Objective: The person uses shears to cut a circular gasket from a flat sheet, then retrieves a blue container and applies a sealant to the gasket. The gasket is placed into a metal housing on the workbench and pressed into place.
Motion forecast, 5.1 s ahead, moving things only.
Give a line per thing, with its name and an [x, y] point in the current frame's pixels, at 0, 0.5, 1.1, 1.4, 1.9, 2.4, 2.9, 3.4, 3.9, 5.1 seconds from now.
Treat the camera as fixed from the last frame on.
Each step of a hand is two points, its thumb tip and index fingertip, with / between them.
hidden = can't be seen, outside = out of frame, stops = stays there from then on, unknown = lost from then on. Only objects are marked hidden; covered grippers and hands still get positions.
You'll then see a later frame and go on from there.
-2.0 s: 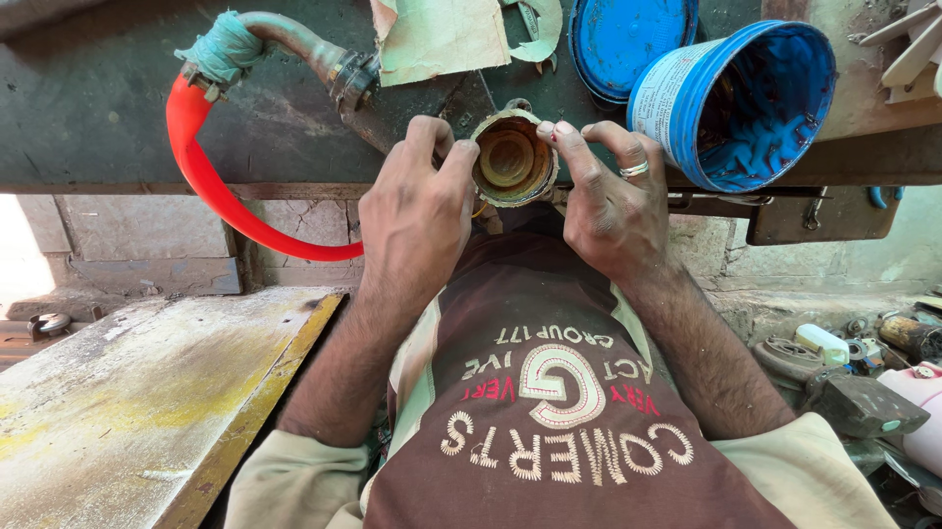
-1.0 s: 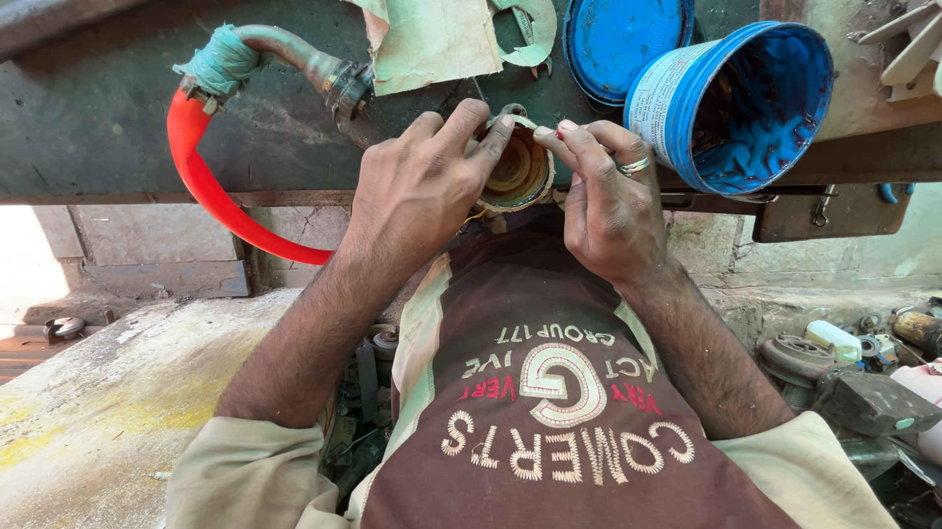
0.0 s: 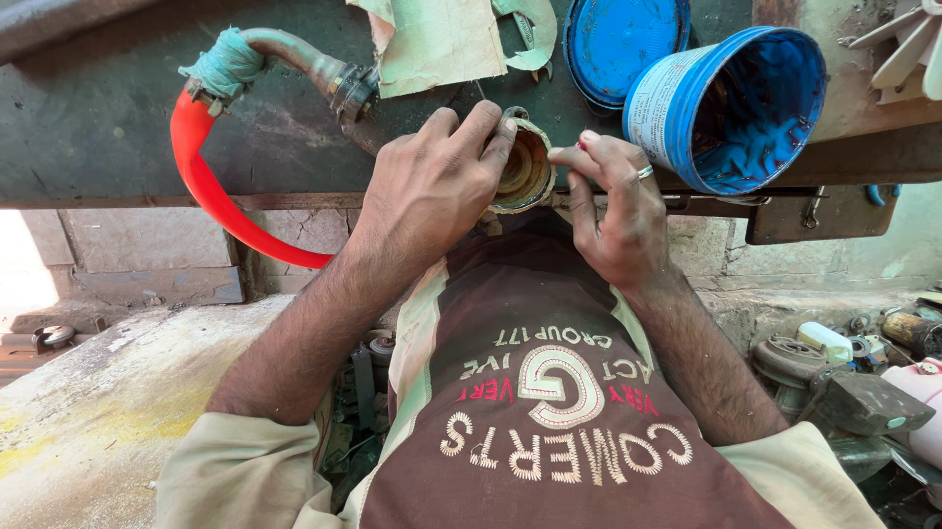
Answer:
left hand: [482, 172]/[501, 116] [495, 185]/[502, 113] [506, 208]/[506, 112] stops
right hand: [569, 174]/[588, 139] [555, 183]/[586, 139] [550, 187]/[585, 136] [545, 191]/[583, 134] [565, 187]/[578, 135] [577, 177]/[537, 122] [574, 195]/[557, 135] [585, 204]/[566, 153] [591, 194]/[556, 150] [560, 267]/[557, 180]

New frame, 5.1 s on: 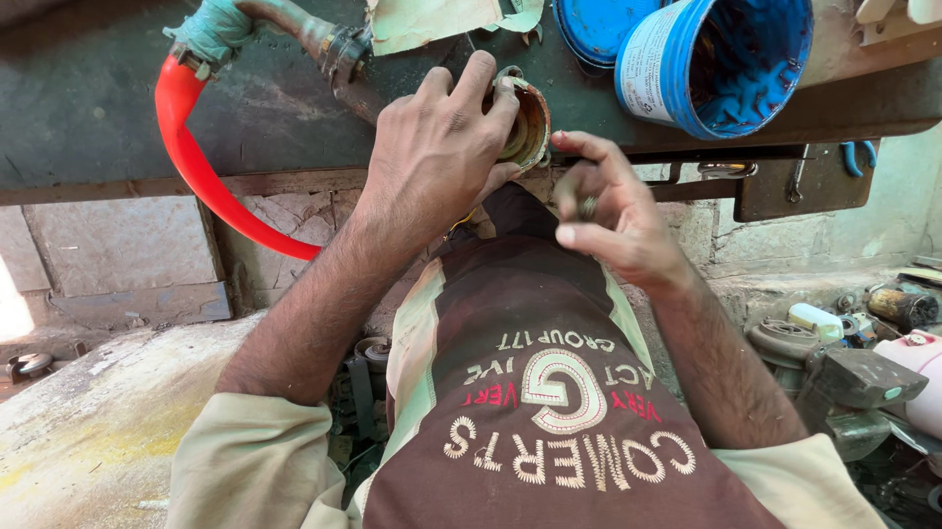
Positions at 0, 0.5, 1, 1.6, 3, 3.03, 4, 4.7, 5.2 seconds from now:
left hand: [509, 174]/[497, 91] [508, 174]/[495, 88] [510, 175]/[496, 94] [506, 173]/[495, 90] [501, 150]/[495, 66] [506, 156]/[494, 68] [512, 162]/[486, 49] [512, 163]/[483, 60] [511, 163]/[484, 69]
right hand: [564, 228]/[556, 140] [532, 249]/[552, 128] [528, 244]/[552, 130] [552, 226]/[560, 120] [545, 161]/[538, 55] [542, 159]/[537, 58] [543, 167]/[524, 96] [538, 147]/[507, 72] [546, 130]/[519, 64]

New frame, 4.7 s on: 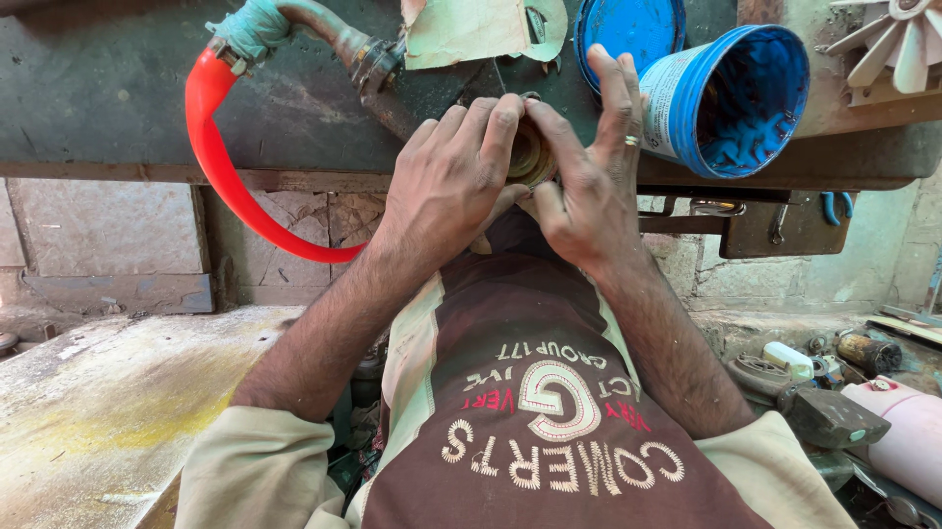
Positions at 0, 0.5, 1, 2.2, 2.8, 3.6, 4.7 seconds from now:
left hand: [525, 191]/[512, 93] [524, 191]/[512, 101] [528, 189]/[509, 108] [524, 191]/[494, 134] [493, 200]/[486, 154] [490, 198]/[486, 157] [474, 210]/[485, 153]
right hand: [550, 178]/[530, 105] [559, 163]/[541, 99] [570, 168]/[560, 93] [544, 172]/[529, 87] [511, 196]/[527, 95] [511, 179]/[534, 108] [509, 202]/[497, 110]

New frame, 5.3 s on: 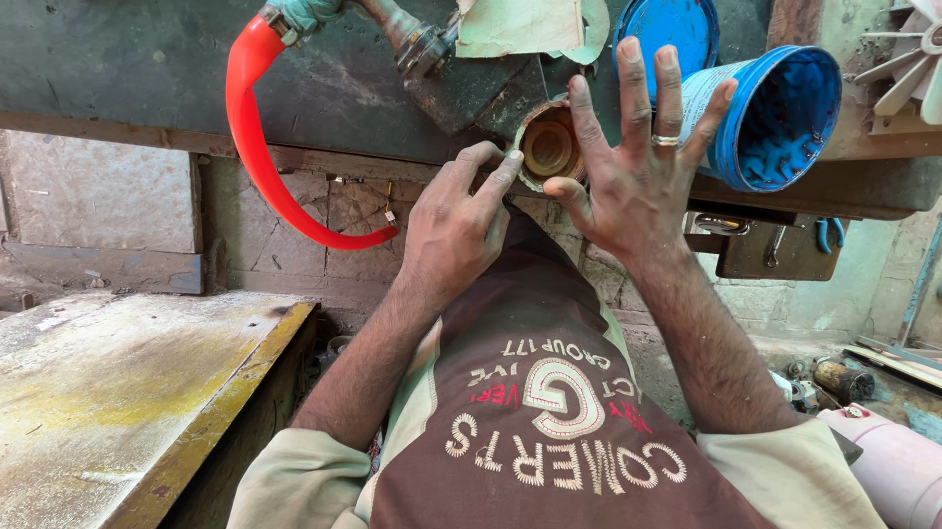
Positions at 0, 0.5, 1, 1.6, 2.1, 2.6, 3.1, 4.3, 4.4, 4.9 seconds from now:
left hand: [497, 208]/[516, 152] [501, 209]/[515, 154] [494, 206]/[514, 154] [492, 208]/[513, 156] [492, 208]/[513, 156] [492, 209]/[509, 165] [487, 210]/[508, 156] [514, 191]/[503, 148] [512, 190]/[509, 143] [692, 187]/[687, 49]
right hand: [542, 191]/[577, 95] [516, 207]/[536, 104] [526, 190]/[560, 102] [567, 164]/[552, 118] [565, 170]/[538, 119] [569, 143]/[563, 137] [577, 154]/[537, 124] [735, 218]/[748, 162] [783, 218]/[800, 163] [823, 209]/[837, 121]

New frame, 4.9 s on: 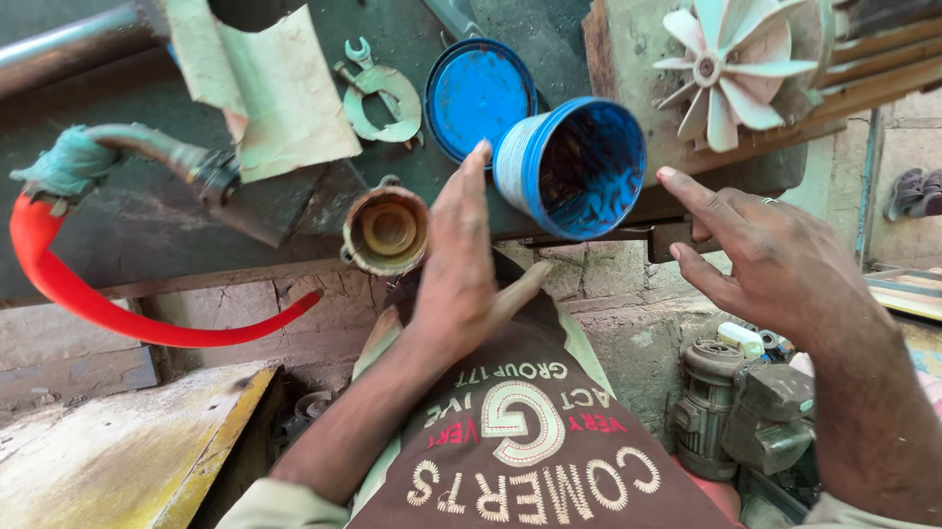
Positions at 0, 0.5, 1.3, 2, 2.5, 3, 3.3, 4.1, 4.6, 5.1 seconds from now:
blue plastic sealant tub: [570, 168] [572, 209] [585, 206] [587, 199] [555, 215] stops
left hand: [540, 267]/[469, 166] [571, 247]/[547, 166] [565, 236]/[565, 202] [561, 233]/[549, 174] [367, 339]/[358, 324] [338, 332]/[308, 307] [337, 332]/[310, 306] [334, 327]/[310, 302] [339, 325]/[294, 294] [327, 321]/[293, 296]
right hand: [681, 257]/[672, 170] [653, 303]/[619, 223] [585, 330]/[579, 259] [616, 336]/[611, 279] [486, 411]/[462, 318] [381, 374]/[335, 266] [384, 372]/[337, 270] [408, 354]/[341, 289] [373, 339]/[316, 263] [384, 353]/[339, 291]

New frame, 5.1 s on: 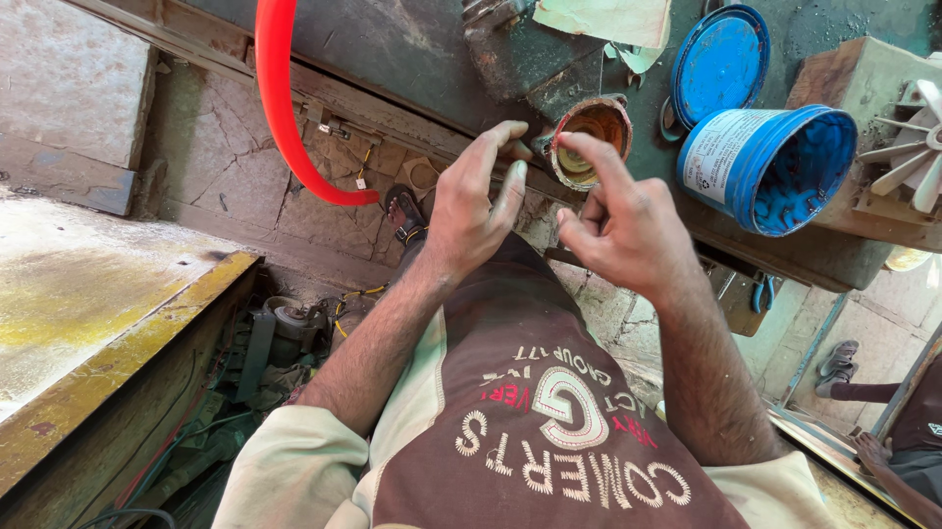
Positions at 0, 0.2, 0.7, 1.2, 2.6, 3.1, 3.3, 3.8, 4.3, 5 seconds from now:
left hand: [521, 167]/[518, 124] [523, 160]/[524, 131] [522, 159]/[523, 129] [552, 164]/[524, 137] [553, 158]/[523, 133] stops
right hand: [565, 218]/[567, 138] [561, 230]/[557, 144] [567, 226]/[567, 154] [558, 236]/[554, 160] [567, 238]/[566, 184] [575, 230]/[582, 182] [543, 243]/[565, 170] [542, 237]/[569, 161] [711, 259]/[776, 219] [744, 233]/[782, 207]

